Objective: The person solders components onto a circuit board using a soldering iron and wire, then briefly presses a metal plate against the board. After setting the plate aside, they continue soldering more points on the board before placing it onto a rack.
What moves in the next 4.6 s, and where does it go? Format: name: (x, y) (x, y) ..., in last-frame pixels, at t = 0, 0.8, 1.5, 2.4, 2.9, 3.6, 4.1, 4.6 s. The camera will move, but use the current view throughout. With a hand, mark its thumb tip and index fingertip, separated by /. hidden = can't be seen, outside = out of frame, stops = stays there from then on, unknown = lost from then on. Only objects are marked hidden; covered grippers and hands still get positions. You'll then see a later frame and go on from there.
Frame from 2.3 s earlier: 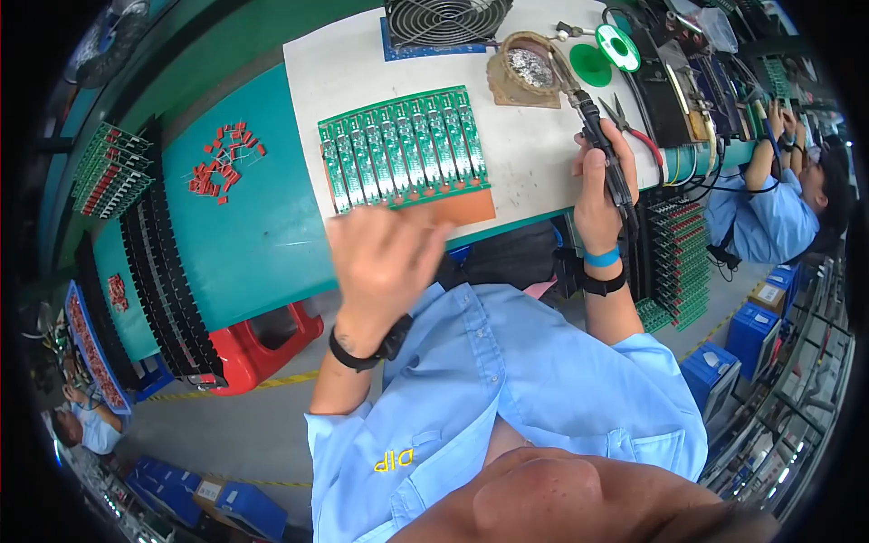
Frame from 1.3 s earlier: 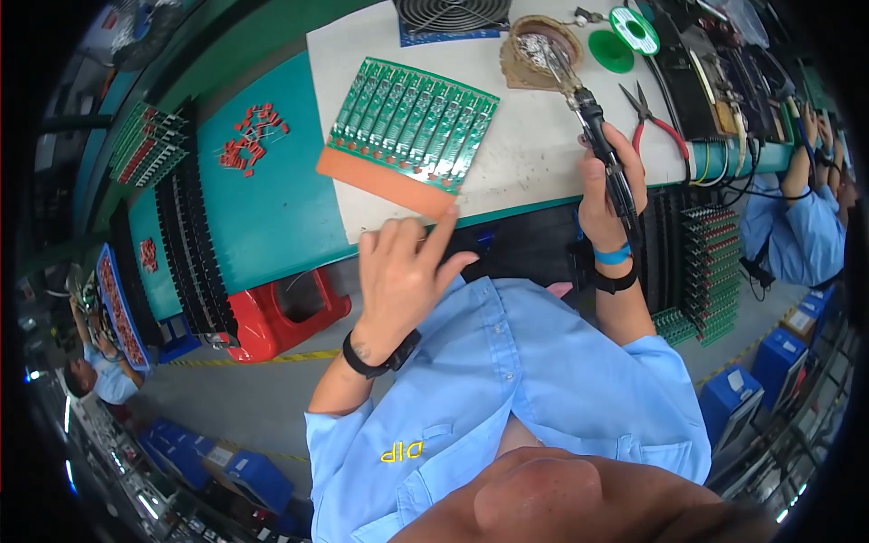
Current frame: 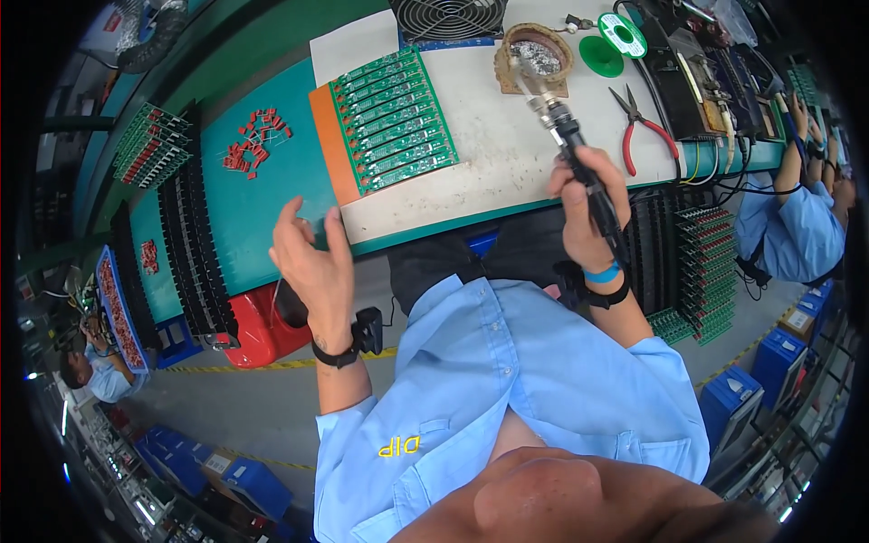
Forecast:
black soldering iron: (577, 160) (525, 188) (534, 229) (525, 227) (522, 232) (538, 215) (589, 124) (580, 128)
piece of solder wire: hidden (380, 260) (341, 259) (345, 254) (342, 255) (337, 256) (311, 153) (256, 181)
left hand: (339, 212)/(302, 203) (462, 247)/(460, 242) (415, 212)/(410, 214) (418, 210)/(414, 209) unknown
right hand: (564, 191)/(578, 143) (504, 238)/(519, 188) (531, 242)/(528, 207) (525, 246)/(523, 210) (518, 252)/(519, 217) (535, 240)/(539, 204) (579, 137)/(590, 105) (571, 144)/(583, 111)

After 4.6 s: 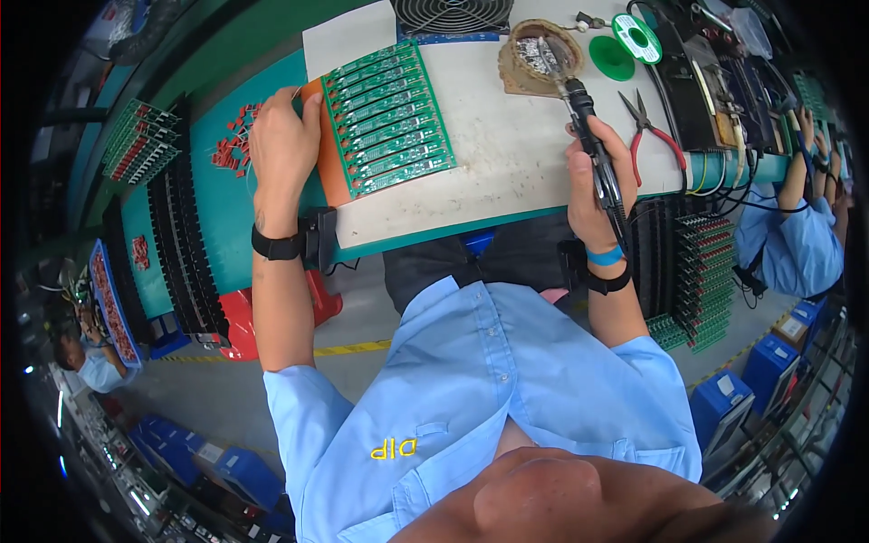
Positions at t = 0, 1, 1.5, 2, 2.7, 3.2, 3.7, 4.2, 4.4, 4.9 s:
green circuit board panel: (387, 118) (403, 144) (408, 147) stops
black soldering iron: (589, 136) (587, 137) (604, 145) (547, 273) (528, 267) (520, 264) (519, 264) (518, 264) (518, 264) (528, 254)
piece of solder wire: (248, 174) (253, 175) (288, 117) (392, 240) (311, 280) (314, 275) (314, 273) (317, 271) (314, 275) (305, 268)
left hand: (316, 95)/(293, 90) (339, 108)/(326, 93) (291, 145)/(288, 131) (385, 256)/(382, 252) (393, 251)/(389, 244) (400, 243)/(398, 238) (400, 242)/(397, 238) (403, 239)/(402, 234) (400, 243)/(397, 237) (390, 225)/(387, 219)
right hand: (579, 153)/(594, 119) (572, 154)/(588, 118) (589, 163)/(604, 126) (559, 309)/(562, 253) (525, 288)/(530, 249) (518, 284)/(523, 246) unknown

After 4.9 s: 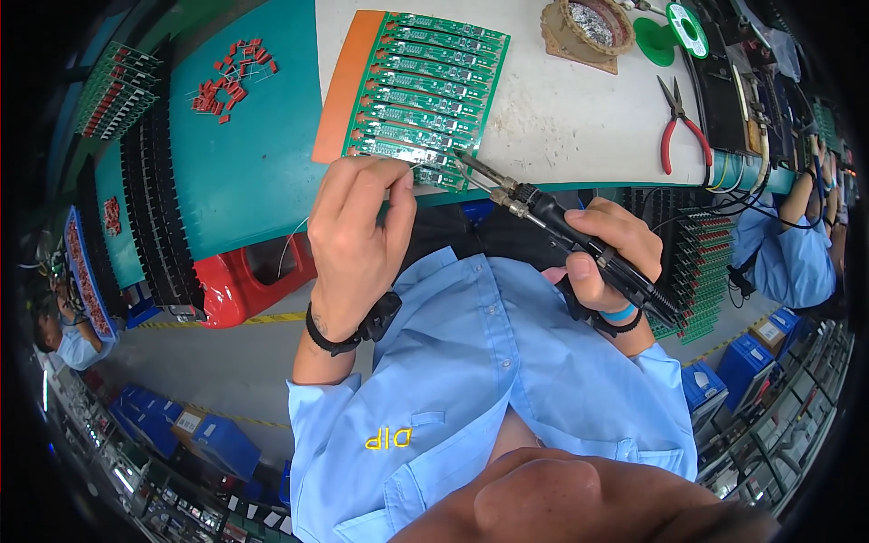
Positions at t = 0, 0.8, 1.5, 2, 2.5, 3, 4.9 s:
black soldering iron: (565, 229) (560, 222) (571, 215) (569, 198) (567, 196) (579, 197) (570, 183)
piece of solder wire: (296, 231) (302, 216) (283, 218) (422, 141) (430, 141) (414, 133) (435, 123)
left hand: (400, 183)/(400, 175) (410, 177)/(412, 166) (377, 161)/(378, 151) (402, 150)/(401, 142) (413, 146)/(412, 140) (398, 146)/(398, 138) (415, 132)/(413, 126)
right hand: (562, 258)/(574, 211) (557, 255)/(563, 206) (567, 246)/(579, 201) (571, 225)/(578, 187) (570, 224)/(576, 185) (584, 224)/(588, 185) (573, 208)/(577, 171)

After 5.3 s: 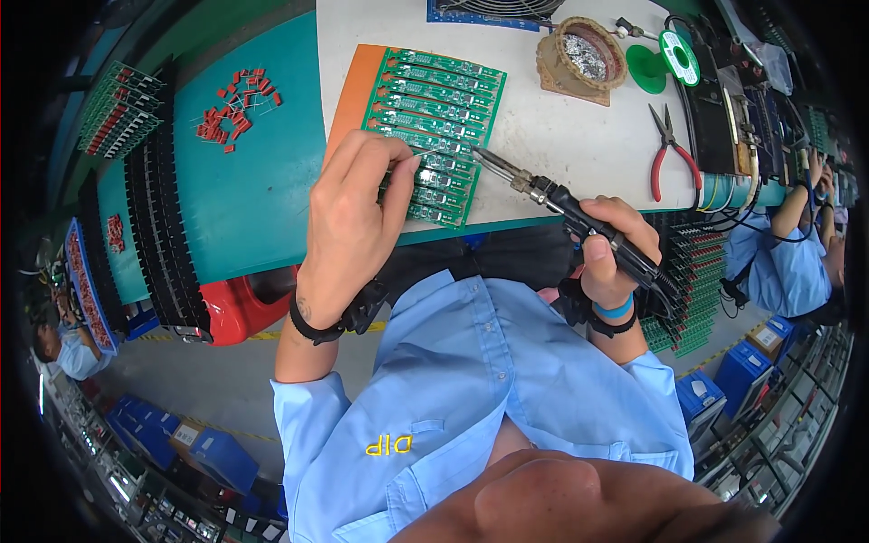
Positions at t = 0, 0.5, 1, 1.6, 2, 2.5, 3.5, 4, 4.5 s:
black soldering iron: (577, 214) (566, 205) (562, 204) (571, 195) (567, 189) (565, 188) (648, 148) (569, 207) (561, 204)
piece of solder wire: (425, 153) (438, 147) (444, 144) (315, 202) (448, 129) (448, 129) (434, 150) (441, 145) (446, 142)
left hand: (404, 163)/(403, 156) (417, 156)/(417, 147) (423, 153)/(423, 148) (418, 142)/(417, 135) (428, 140)/(428, 134) (428, 141)/(428, 134) (415, 158)/(414, 151) (421, 155)/(422, 150) (427, 154)/(426, 148)
right hand: (584, 241)/(586, 204) (576, 228)/(575, 187) (572, 229)/(573, 188) (582, 220)/(583, 181) (576, 213)/(577, 174) (573, 214)/(575, 175) (639, 161)/(655, 135) (566, 232)/(581, 196) (554, 228)/(572, 190)

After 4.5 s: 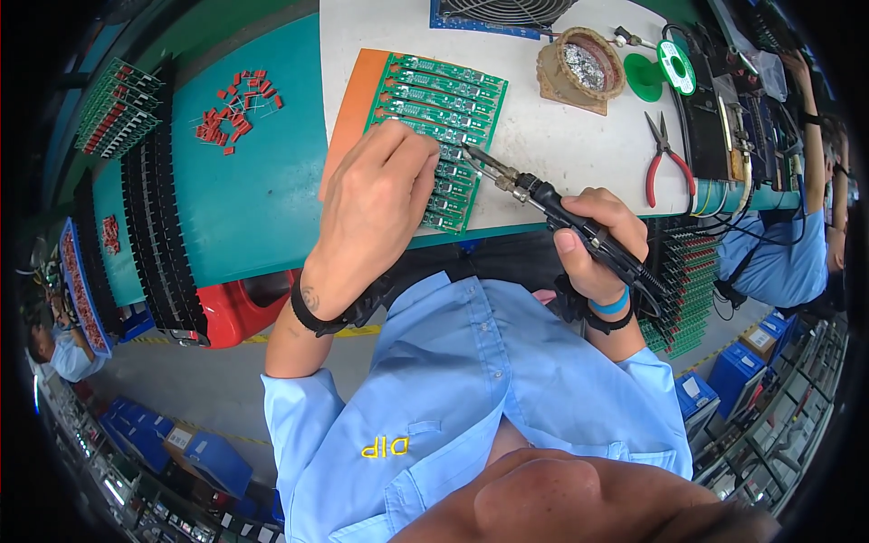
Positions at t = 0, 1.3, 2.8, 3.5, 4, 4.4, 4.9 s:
black soldering iron: (559, 210) (594, 205) (568, 184) (564, 186) (576, 174) (572, 169) (567, 169)
piece of solder wire: (448, 148) (450, 107) (446, 115) (450, 117) (453, 101) stops
left hand: (429, 160)/(428, 154) (424, 108)/(423, 98) (421, 126)/(422, 117) (425, 124)/(426, 115) (427, 109)/(433, 97) (430, 113)/(434, 102) (433, 113)/(436, 104)
right hand: (554, 234)/(570, 197) (593, 228)/(606, 197) (571, 209)/(577, 175) (567, 213)/(577, 177) (580, 198)/(588, 165) (575, 194)/(583, 162) (568, 196)/(578, 162)

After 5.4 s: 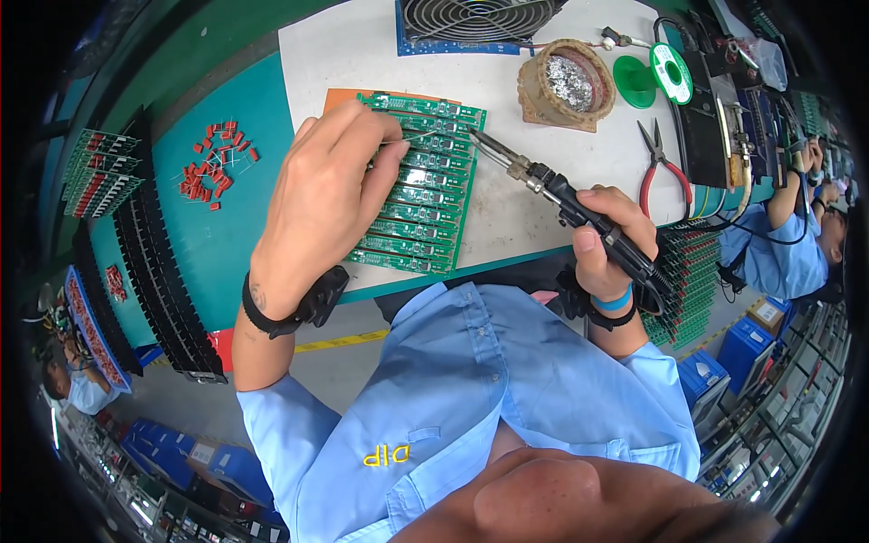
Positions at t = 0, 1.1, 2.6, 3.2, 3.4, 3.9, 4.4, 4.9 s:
black soldering iron: (569, 202) (559, 189) (611, 206) (564, 199) (563, 198) (591, 199) (637, 152) (626, 151)
piece of solder wire: (417, 137) (438, 122) (423, 126) (441, 117) (443, 119) (392, 125) (335, 177) (318, 182)
left hand: (393, 152)/(392, 140) (417, 133)/(416, 127) (400, 132)/(397, 125) (422, 125)/(419, 118) (425, 126)/(419, 119) (374, 141)/(366, 138) (351, 174)/(330, 176) (347, 177)/(337, 191)
right hand: (570, 233)/(580, 192) (558, 213)/(569, 174) (602, 207)/(616, 174) (554, 205)/(561, 173) (552, 205)/(560, 174) (586, 205)/(595, 177) (630, 168)/(641, 138) (620, 164)/(632, 137)

